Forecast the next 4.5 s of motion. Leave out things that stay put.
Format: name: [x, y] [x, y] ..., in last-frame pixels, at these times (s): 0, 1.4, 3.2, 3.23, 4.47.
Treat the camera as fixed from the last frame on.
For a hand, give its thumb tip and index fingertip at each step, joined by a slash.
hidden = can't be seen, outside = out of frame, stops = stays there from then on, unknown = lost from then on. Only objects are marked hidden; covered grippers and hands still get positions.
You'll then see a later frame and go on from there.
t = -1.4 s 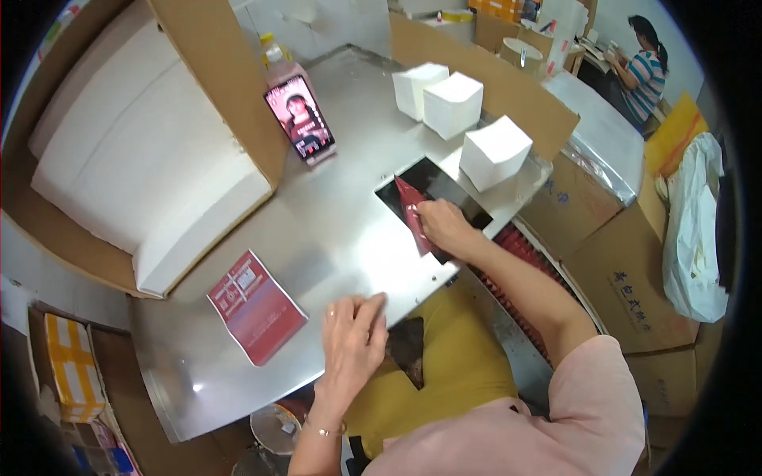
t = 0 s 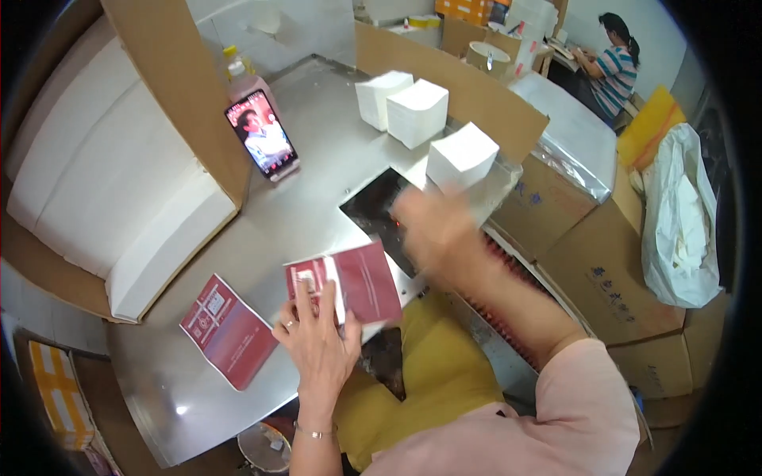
red tissue wrapper: [343, 287] [427, 219] hidden hidden hidden
red tissue wrapper: [229, 331] [232, 322] [366, 281] [365, 280] hidden
red tissue wrapper: hidden hidden [234, 331] [234, 331] [360, 274]
left hand: [353, 317]/[327, 283] [244, 354]/[238, 342] [366, 324]/[348, 282] [367, 325]/[347, 279] [368, 326]/[351, 288]
right hand: [413, 231]/[414, 218] [454, 176]/[460, 170] [385, 301]/[368, 281] [379, 309]/[363, 290] [386, 310]/[367, 298]

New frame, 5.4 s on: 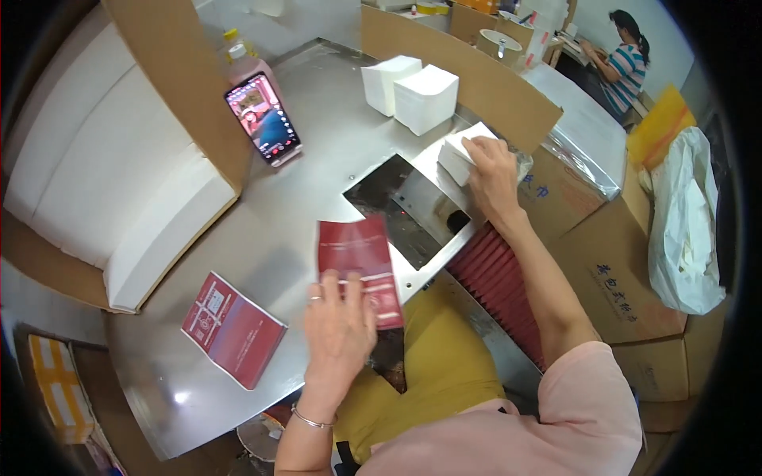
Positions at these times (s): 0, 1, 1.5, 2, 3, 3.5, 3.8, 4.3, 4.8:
red tissue wrapper: [358, 273] [427, 211] hidden hidden hidden hidden hidden hidden hidden
red tissue wrapper: [233, 328] [232, 323] [353, 270] [341, 266] [358, 236] [428, 209] hidden hidden hidden
red tissue wrapper: hidden hidden [229, 330] [229, 330] [229, 330] [230, 317] [293, 295] [359, 268] [328, 276]
small bunch of white tissues: hidden [474, 143] [364, 282] [330, 269] hidden hidden hidden hidden hidden
small bunch of white tissues: hidden hidden hidden [470, 151] [354, 229] hidden hidden hidden hidden
small bunch of white tissues: hidden hidden hidden hidden hidden [478, 150] [472, 151] [361, 318] [327, 271]
left hand: [368, 304]/[352, 279] [239, 359]/[232, 342] [370, 325]/[357, 285] [351, 301]/[329, 266] [357, 320]/[341, 272] [230, 361]/[217, 344] [290, 328]/[293, 314] [359, 318]/[342, 282] [349, 301]/[324, 267]
right hand: [465, 163]/[460, 149] [458, 162]/[465, 160] [398, 294]/[383, 283] [439, 187]/[439, 178] [366, 241]/[362, 232] [462, 168]/[471, 169] [465, 160]/[472, 165] [383, 310]/[366, 301] [451, 189]/[454, 175]

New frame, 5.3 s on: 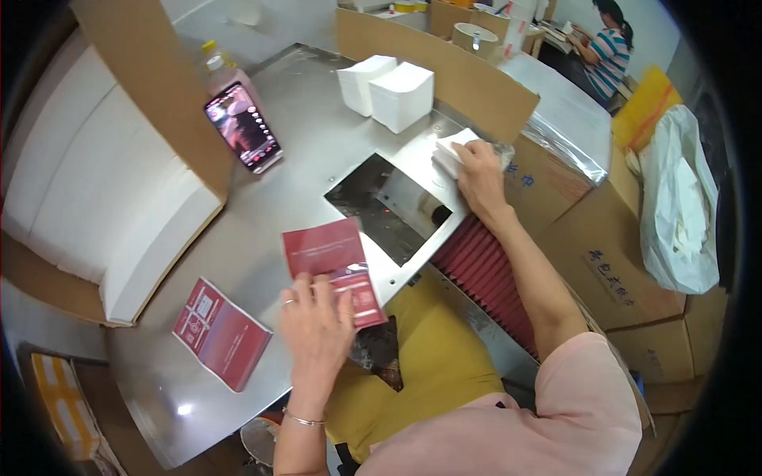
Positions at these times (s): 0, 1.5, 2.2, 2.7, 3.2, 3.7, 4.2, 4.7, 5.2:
white tissue stack: [401, 96] [401, 96] [401, 96] [397, 103] [427, 139] [433, 143] stops
white tissue stack: [362, 82] [362, 82] [362, 82] [361, 90] [395, 120] [403, 112] stops
red tissue wrapper: [221, 334] [313, 280] [329, 271] [332, 289] [328, 282] [326, 282] [333, 280] [340, 280] [342, 279]
small bunch of white tissues: hidden [456, 149] [341, 277] [332, 285] [326, 286] [322, 302] hidden hidden hidden
left hand: [348, 298]/[325, 280] [322, 311]/[322, 291] [352, 314]/[315, 271] [340, 317]/[318, 287] [356, 310]/[325, 280] [355, 306]/[314, 288] [348, 296]/[326, 286] stops
right hand: [461, 163]/[454, 149] [447, 165]/[447, 150] [352, 295]/[341, 280] [363, 65]/[358, 56] [388, 89]/[401, 94] [429, 141]/[443, 142] [438, 135]/[443, 131] [436, 135]/[442, 137] [442, 129]/[446, 130]

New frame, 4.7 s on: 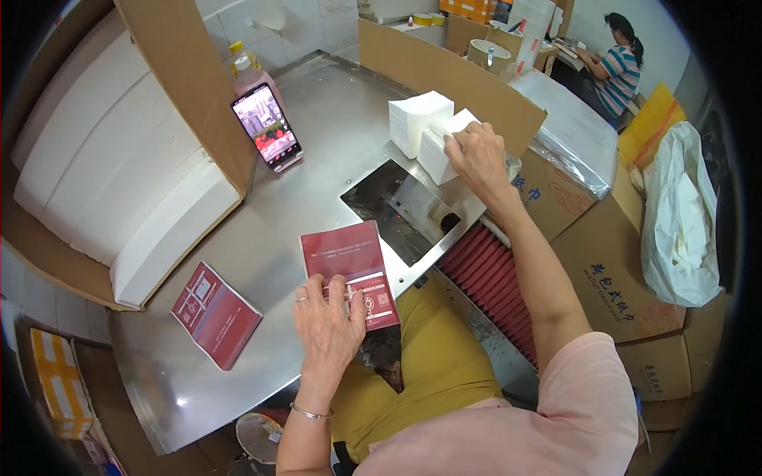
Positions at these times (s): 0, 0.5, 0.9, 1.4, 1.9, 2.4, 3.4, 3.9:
red tissue wrapper: [349, 276] [351, 276] [340, 278] [382, 213] [425, 209] hidden hidden hidden
red tissue wrapper: [215, 315] [215, 315] [215, 315] [215, 315] [214, 312] [336, 269] [362, 275] [376, 222]
small bunch of white tissues: [456, 127] [456, 125] [349, 313] hidden hidden hidden hidden hidden
small bunch of white tissues: hidden hidden hidden hidden [454, 128] [344, 301] hidden hidden
left hand: [356, 296]/[340, 280] [356, 295]/[342, 280] [352, 325]/[327, 280] [313, 332]/[311, 316] [219, 336]/[214, 329] [356, 327]/[340, 286] [356, 303]/[347, 278] [338, 320]/[334, 293]
right hand: [447, 144]/[454, 146] [454, 139]/[457, 140] [372, 314]/[352, 303] [400, 218]/[398, 215] [444, 145]/[452, 147] [377, 309]/[362, 297] [433, 187]/[426, 168] [382, 220]/[380, 213]

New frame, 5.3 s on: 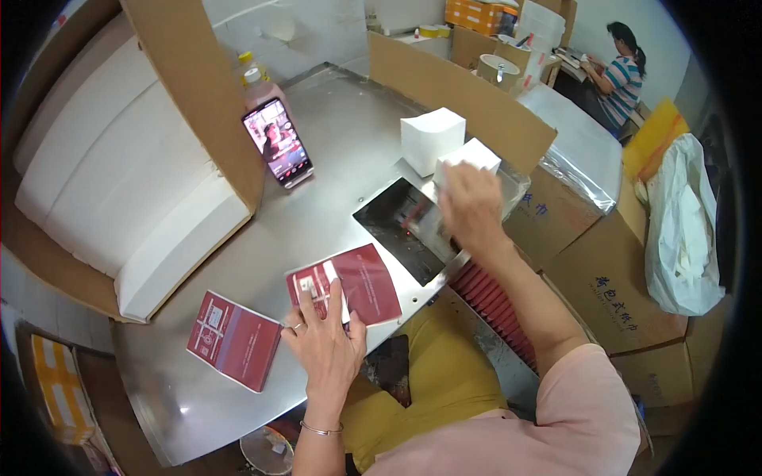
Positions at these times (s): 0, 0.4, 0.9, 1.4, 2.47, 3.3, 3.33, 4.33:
red tissue wrapper: [344, 289] [351, 292] [357, 257] [436, 229] hidden hidden hidden hidden
red tissue wrapper: [233, 339] [233, 339] [233, 339] [233, 330] [362, 283] [370, 292] [374, 294] [436, 224]
small bunch of white tissues: hidden hidden hidden hidden hidden [471, 170] [456, 180] hidden
left hand: [355, 317]/[335, 287] [369, 316]/[344, 295] [374, 327]/[355, 278] [240, 356]/[228, 340] [377, 326]/[343, 285] [379, 321]/[364, 299] [380, 325]/[371, 300] [240, 358]/[239, 346]
right hand: [435, 198]/[439, 185] [472, 175]/[467, 162] [366, 268]/[363, 258] [456, 183]/[460, 177] [364, 308]/[355, 294] [468, 195]/[460, 171] [463, 202]/[454, 175] [463, 182]/[471, 180]

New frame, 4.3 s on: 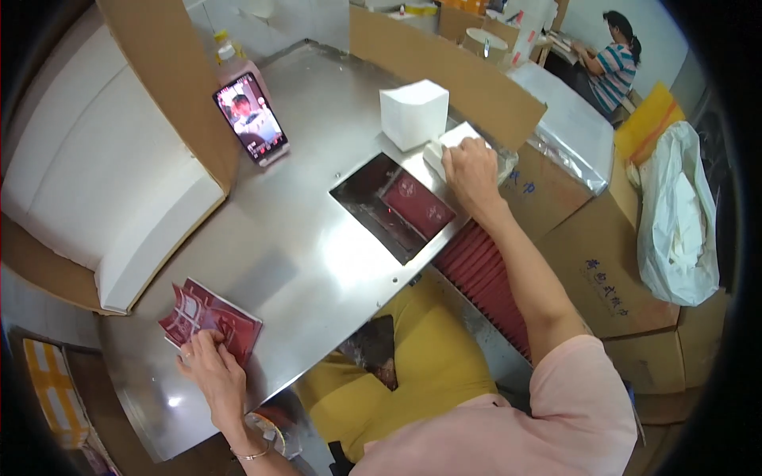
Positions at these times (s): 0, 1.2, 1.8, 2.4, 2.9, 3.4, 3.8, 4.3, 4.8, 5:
red tissue wrapper: [211, 322] [318, 277] [352, 277] [373, 208] [416, 204] hidden hidden hidden hidden hidden
red tissue wrapper: hidden [212, 333] [212, 333] [212, 333] [205, 323] [331, 280] [339, 258] [339, 267] [348, 276] [336, 252]
small bunch of white tissues: hidden hidden hidden hidden [456, 145] [459, 146] [413, 194] [338, 273] hidden hidden
small bunch of white tissues: hidden hidden hidden hidden hidden hidden hidden [460, 153] [352, 280] hidden
left hand: [219, 350]/[216, 338] [339, 297]/[309, 275] [357, 309]/[339, 281] [329, 337]/[321, 309] [217, 351]/[215, 339] [343, 301]/[338, 297] [360, 307]/[321, 261] [368, 295]/[330, 270] [354, 320]/[333, 278] [356, 305]/[332, 256]
right hand: [444, 159]/[453, 156] [450, 163]/[452, 161] [452, 171]/[442, 148] [381, 219]/[380, 214] [444, 160]/[454, 164] [463, 160]/[458, 147] [341, 284]/[335, 273] [447, 167]/[454, 168] [385, 296]/[370, 283] [341, 266]/[334, 253]

